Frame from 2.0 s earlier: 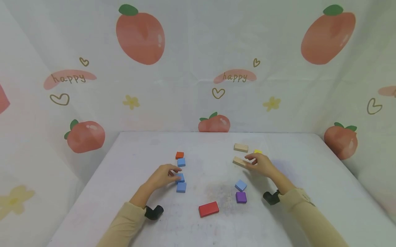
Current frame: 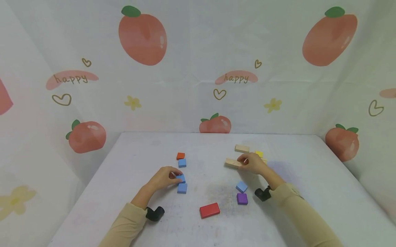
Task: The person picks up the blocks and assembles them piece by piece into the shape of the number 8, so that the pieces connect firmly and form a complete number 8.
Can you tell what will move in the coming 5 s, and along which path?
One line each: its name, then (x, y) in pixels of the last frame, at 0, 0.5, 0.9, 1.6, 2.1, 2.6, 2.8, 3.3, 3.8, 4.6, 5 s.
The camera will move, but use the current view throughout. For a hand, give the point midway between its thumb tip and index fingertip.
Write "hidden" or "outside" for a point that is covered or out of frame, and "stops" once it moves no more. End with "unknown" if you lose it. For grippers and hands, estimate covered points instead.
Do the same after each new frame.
long wooden block: (234, 163) (227, 165) (224, 167) (220, 168) stops
right hand: (238, 166) (231, 167) (227, 169) (223, 170) (221, 171) (221, 171) (221, 171) (224, 171) stops

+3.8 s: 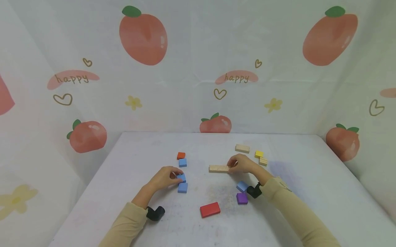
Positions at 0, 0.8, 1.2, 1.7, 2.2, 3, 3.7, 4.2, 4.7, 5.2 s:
blue cube: (181, 178) (182, 177) (184, 173) (193, 168) (199, 164) (203, 162) stops
left hand: (181, 180) (182, 179) (185, 175) (193, 169) (199, 166) (203, 163) stops

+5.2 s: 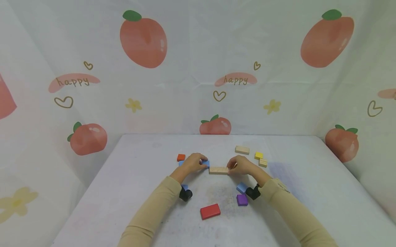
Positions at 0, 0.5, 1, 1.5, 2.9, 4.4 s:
blue cube: (184, 188) (184, 188) (184, 188) (184, 188) (183, 189) (197, 177)
left hand: (206, 165) (205, 164) (197, 165) (186, 177) (180, 191) (195, 179)

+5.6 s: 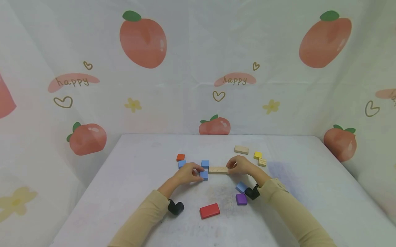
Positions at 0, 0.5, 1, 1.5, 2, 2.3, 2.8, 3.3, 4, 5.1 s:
right hand: (227, 172) (226, 172) (226, 172) (226, 172) (227, 172) (227, 172) (228, 170) (237, 169) (264, 164) (265, 165)

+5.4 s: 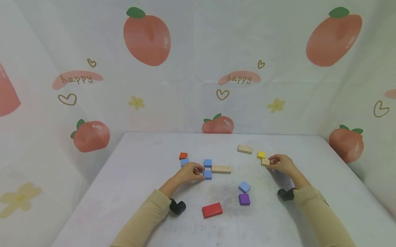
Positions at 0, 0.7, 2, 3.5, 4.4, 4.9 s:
small wooden cube: (265, 163) (264, 163) (242, 163) (235, 164) stops
right hand: (269, 165) (267, 165) (244, 165) (236, 166) stops

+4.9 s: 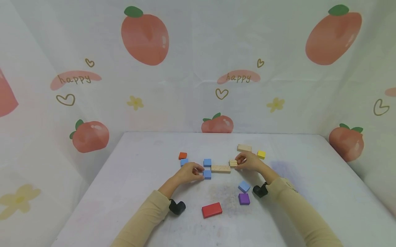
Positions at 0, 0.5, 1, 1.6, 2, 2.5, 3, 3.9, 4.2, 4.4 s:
right hand: (235, 166) (236, 166) (240, 168) (243, 173) (246, 181) (245, 188) (245, 188) (244, 187) (244, 185) (243, 184)

